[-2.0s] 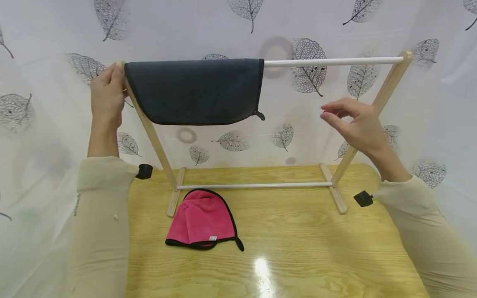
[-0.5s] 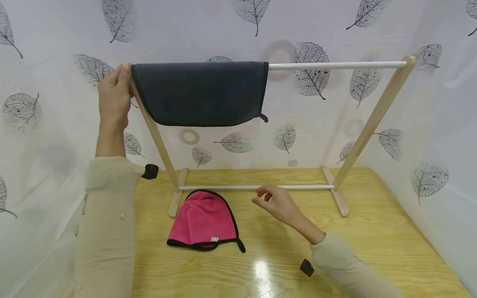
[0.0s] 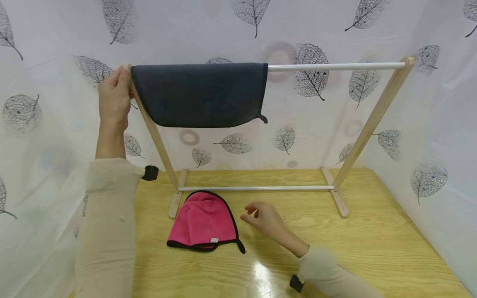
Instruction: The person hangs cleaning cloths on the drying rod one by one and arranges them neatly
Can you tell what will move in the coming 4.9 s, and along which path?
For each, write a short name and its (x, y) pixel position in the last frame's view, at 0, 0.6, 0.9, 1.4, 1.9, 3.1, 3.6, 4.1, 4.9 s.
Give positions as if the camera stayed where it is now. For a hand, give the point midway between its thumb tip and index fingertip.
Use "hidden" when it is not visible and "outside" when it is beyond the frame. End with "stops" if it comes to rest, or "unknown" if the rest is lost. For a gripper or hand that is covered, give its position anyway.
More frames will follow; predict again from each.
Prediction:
pink cleaning cloth with black trim: (204, 221) (204, 221) (204, 221) (204, 221) (206, 221) (234, 226) (261, 220) (281, 212) (305, 187)
right hand: (242, 214) (235, 226) (234, 230) (233, 233) (239, 234) (262, 189) (277, 176) (290, 164) (319, 136)

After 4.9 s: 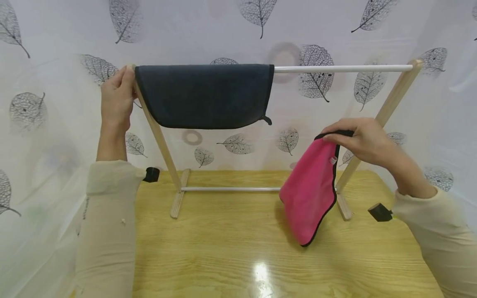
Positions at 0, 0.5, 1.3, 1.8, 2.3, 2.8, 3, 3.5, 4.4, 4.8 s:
pink cleaning cloth with black trim: (310, 190) (313, 179) (329, 156) (336, 137) (345, 118) (344, 114) (343, 117) (342, 118) stops
left hand: (136, 67) (135, 67) (136, 67) (136, 67) (136, 68) (136, 68) (136, 67) (135, 67) (122, 59) (144, 30)
right hand: (324, 138) (338, 123) (359, 82) (374, 49) (386, 15) (379, 23) (378, 33) (375, 45) (370, 52) (370, 51)

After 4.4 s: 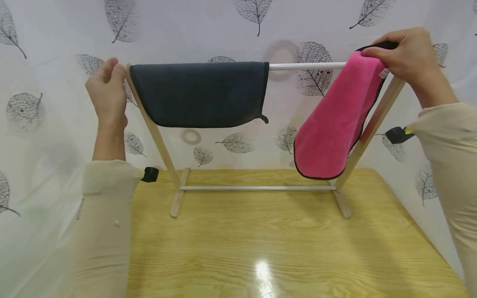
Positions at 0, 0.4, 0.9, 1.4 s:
left hand: (118, 59) (139, 29) (229, 34) (297, 50)

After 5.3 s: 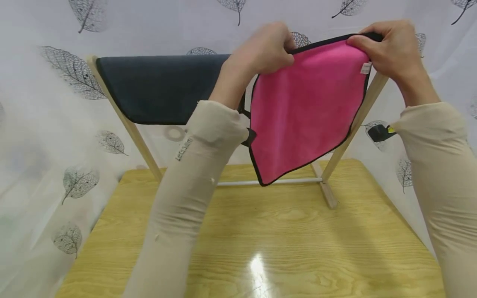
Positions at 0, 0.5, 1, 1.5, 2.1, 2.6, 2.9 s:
pink cleaning cloth with black trim: (306, 106) (312, 92) (321, 86) (320, 83) (309, 82) (310, 84) hidden
left hand: (290, 61) (286, 47) (277, 35) (275, 21) (264, 33) (264, 41) unknown
right hand: (350, 40) (363, 30) (372, 26) stops

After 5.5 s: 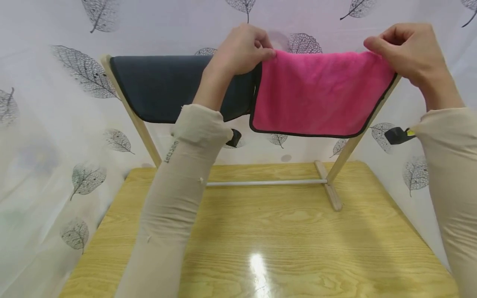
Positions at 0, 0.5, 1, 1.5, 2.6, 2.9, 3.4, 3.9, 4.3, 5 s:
left hand: (274, 53) (269, 47) (275, 58) (271, 52) (269, 50) (269, 51) (270, 56) (270, 58) (268, 61) (270, 35)
right hand: (371, 48) (370, 50) (374, 50) (374, 52) (385, 51) (385, 53) (388, 57) (391, 56) (391, 59) (398, 49)

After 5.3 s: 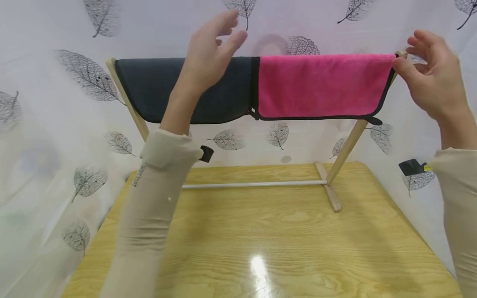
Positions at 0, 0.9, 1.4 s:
left hand: (241, 24) (183, 101) unknown
right hand: (409, 45) (366, 105) (353, 136)

